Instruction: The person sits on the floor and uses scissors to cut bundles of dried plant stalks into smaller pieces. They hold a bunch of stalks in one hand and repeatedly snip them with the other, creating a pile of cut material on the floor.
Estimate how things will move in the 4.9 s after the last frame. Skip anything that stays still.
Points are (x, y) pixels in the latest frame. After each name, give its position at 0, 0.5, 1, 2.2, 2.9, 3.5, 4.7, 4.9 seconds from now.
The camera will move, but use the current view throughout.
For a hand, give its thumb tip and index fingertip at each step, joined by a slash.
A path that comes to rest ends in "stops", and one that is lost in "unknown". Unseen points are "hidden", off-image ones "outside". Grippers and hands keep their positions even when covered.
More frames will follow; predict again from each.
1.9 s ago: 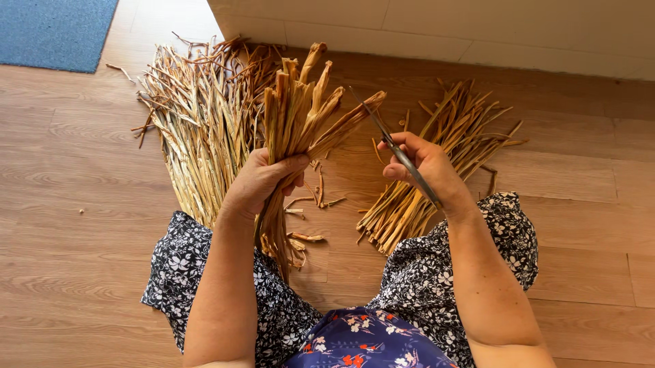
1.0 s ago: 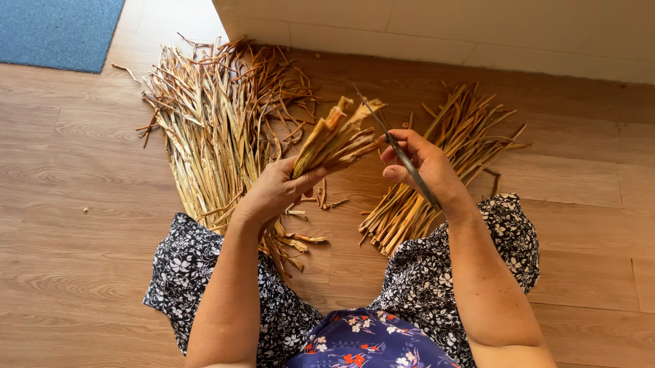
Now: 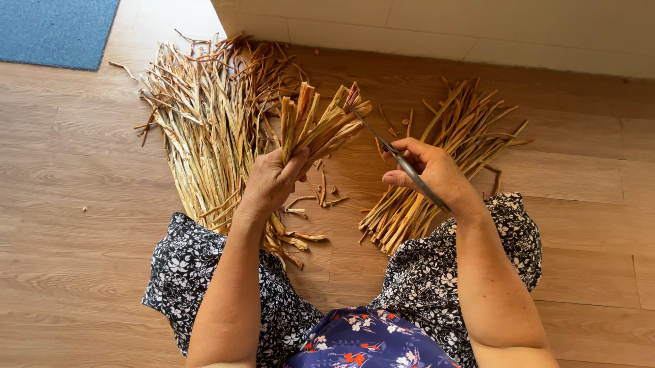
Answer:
metal scissors: (396, 155) (396, 152) (391, 153) (395, 152) (399, 137) (409, 126) (382, 114) (359, 123)
bundle of dried stalks: (292, 164) (293, 167) (292, 164) (294, 165) (293, 166) (289, 164) (350, 160) (337, 161)
left hand: (304, 149)/(303, 169) (317, 159)/(313, 163) (313, 155)/(314, 143) (319, 163)/(320, 161) (320, 159)/(321, 159) (315, 162)/(314, 158) (359, 174)/(345, 152) (355, 169)/(348, 160)
right hand: (382, 180)/(386, 157) (381, 178)/(388, 152) (378, 180)/(382, 159) (381, 173)/(385, 157) (381, 151)/(384, 131) (389, 144)/(393, 125) (345, 150)/(358, 118) (336, 161)/(355, 116)

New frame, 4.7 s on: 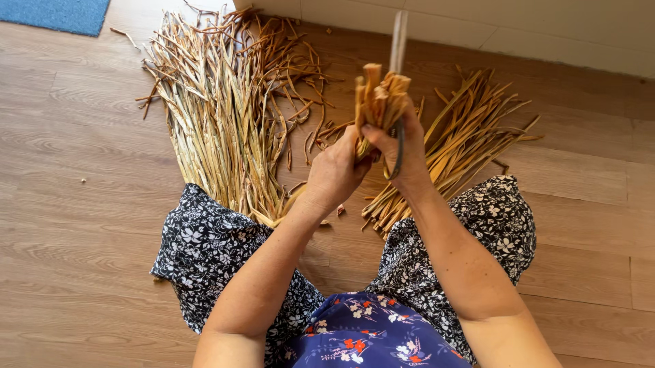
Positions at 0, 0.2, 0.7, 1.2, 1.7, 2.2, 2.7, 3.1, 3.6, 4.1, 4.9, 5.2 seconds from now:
metal scissors: (397, 97) (373, 105) (487, 82) (462, 118) (493, 151) (387, 156) (397, 147) (406, 141) (409, 142) (406, 142) (424, 128) (412, 135)
bundle of dried stalks: (360, 143) (347, 144) (399, 130) (321, 115) (260, 108) (295, 124) (297, 127) (301, 130) (292, 130) (309, 142) (305, 144) (308, 149)
left hand: (367, 159)/(355, 136) (364, 154)/(357, 144) (387, 161)/(417, 166) (265, 81)/(271, 76) (259, 78)/(275, 79) (323, 128)/(320, 142) (322, 135)/(329, 141) (322, 137)/(319, 157) (314, 136)/(323, 142) (335, 152)/(340, 140) (326, 155)/(331, 149) (332, 163)/(332, 157)
right hand: (357, 132)/(372, 100) (347, 143)/(369, 98) (430, 104)/(461, 78) (423, 131)/(433, 121) (492, 123)/(491, 124) (374, 182)/(374, 146) (387, 167)/(385, 146) (390, 166)/(391, 128) (394, 165)/(396, 142) (390, 165)/(389, 133) (410, 150)/(408, 125) (394, 158)/(396, 131)

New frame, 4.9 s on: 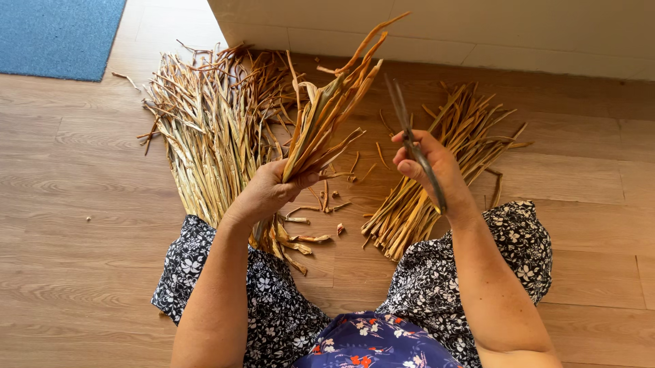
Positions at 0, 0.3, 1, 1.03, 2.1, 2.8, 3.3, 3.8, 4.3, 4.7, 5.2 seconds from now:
metal scissors: (411, 143) (400, 150) (402, 154) (400, 156) (377, 159) (394, 146) (364, 161) (370, 180) (358, 178) (366, 177) (356, 152)
bundle of dried stalks: (297, 167) (301, 171) (290, 170) (290, 170) (280, 188) (260, 192) (267, 198) (255, 191) (270, 191) (232, 175) (255, 180)
left hand: (318, 176)/(323, 169) (325, 184)/(325, 177) (300, 175)/(314, 178) (301, 176)/(311, 182) (281, 200)/(309, 198) (240, 203)/(284, 204) (253, 213)/(282, 217) (226, 201)/(277, 206) (247, 191)/(297, 215) (199, 176)/(278, 198) (226, 176)/(301, 201)
right hand: (399, 165)/(397, 141) (384, 175)/(385, 147) (403, 177)/(388, 162) (401, 178)/(386, 162) (384, 167)/(356, 164) (402, 167)/(370, 158) (376, 161)/(343, 171) (372, 206)/(353, 185) (354, 201)/(348, 188) (371, 186)/(348, 186) (358, 153)/(342, 161)

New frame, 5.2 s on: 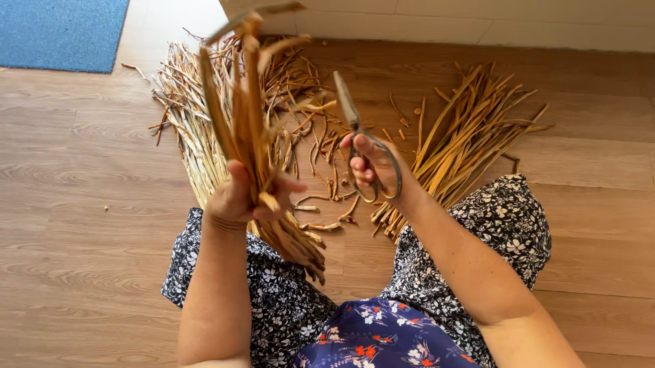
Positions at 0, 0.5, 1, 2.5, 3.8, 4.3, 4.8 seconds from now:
metal scissors: (360, 138) (328, 156) (387, 110) (591, 108) (464, 70) (465, 70) (455, 78)
bundle of dried stalks: (256, 169) (275, 121) (361, 133) (459, 145) hidden hidden hidden
bundle of pale dried stalks: hidden hidden hidden hidden (205, 183) (204, 181) (160, 163)
left hand: (226, 165)/(303, 189) (254, 108)/(288, 121) (371, 149)/(363, 110) (411, 206)/(396, 181) (220, 198)/(217, 203) (219, 186)/(217, 188) (173, 167)/(173, 158)
right hand: (362, 140)/(346, 148) (313, 194)/(319, 150) (357, 141)/(362, 121) (582, 99)/(590, 87) (449, 94)/(460, 72) (450, 98)/(459, 77) (441, 96)/(448, 77)

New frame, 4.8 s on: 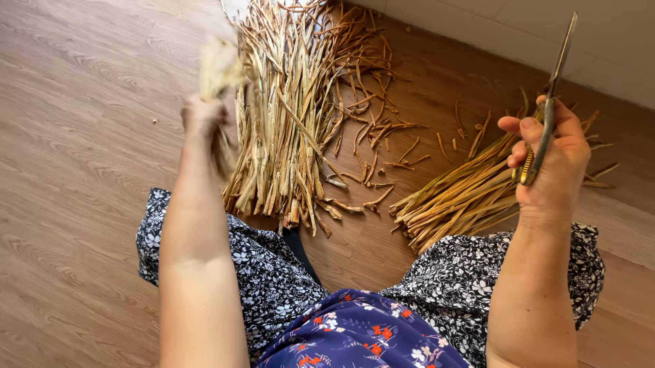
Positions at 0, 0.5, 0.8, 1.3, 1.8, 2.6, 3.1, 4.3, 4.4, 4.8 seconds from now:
metal scissors: (550, 102) (540, 104) (523, 101) (446, 103) (533, 103) (561, 99) (514, 108) (546, 111) (547, 108) (530, 108)
bundle of pale dried stalks: (216, 102) (165, 50) (202, 52) (398, 120) (460, 140) (414, 154) (419, 145) (433, 151) (435, 151) (429, 152)
left hand: (226, 110)/(228, 101) (162, 30)/(136, 10) (167, 24)/(178, 15) (392, 103)/(411, 108) (431, 146)/(422, 121) (426, 176)/(432, 175) (432, 162)/(428, 141) (437, 164)/(447, 152) (435, 158)/(448, 151) (436, 156)/(451, 142)
right hand: (528, 116)/(541, 100) (519, 119)/(532, 102) (497, 120)/(513, 100) (400, 163)/(446, 102) (487, 132)/(496, 98) (517, 127)/(546, 90) (458, 136)/(506, 105) (494, 128)/(526, 105) (494, 132)/(522, 105) (479, 132)/(511, 104)

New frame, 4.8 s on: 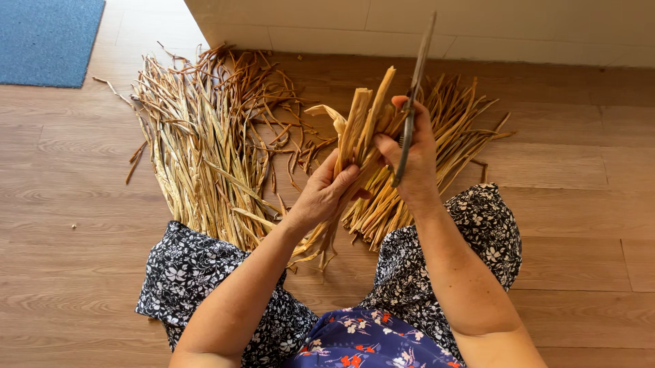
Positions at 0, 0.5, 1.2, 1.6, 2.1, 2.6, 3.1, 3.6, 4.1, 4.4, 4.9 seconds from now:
metal scissors: (411, 102) (416, 99) (418, 99) (386, 114) (401, 104) (412, 100) (395, 109) (386, 110) (379, 109) (428, 90) (381, 112)
bundle of pale dried stalks: (346, 166) (341, 169) (346, 180) (339, 180) (344, 181) (353, 182) (358, 186) (349, 186) (340, 179) (355, 173) (331, 156)
left hand: (353, 167)/(364, 149) (348, 164)/(355, 152) (351, 165)/(361, 152) (349, 162)/(353, 149) (343, 170)/(347, 136) (345, 157)/(355, 135) (345, 175)/(357, 159) (302, 138)/(299, 106) (363, 173)/(332, 109) (366, 189)/(369, 177) (345, 159)/(350, 155)
right hand: (379, 136)/(396, 103) (380, 134)/(399, 98) (384, 130)/(398, 100) (357, 145)/(376, 113) (370, 147)/(385, 103) (384, 136)/(393, 101) (377, 144)/(375, 104) (368, 150)/(368, 112) (349, 145)/(363, 108) (392, 123)/(409, 91) (364, 139)/(366, 105)

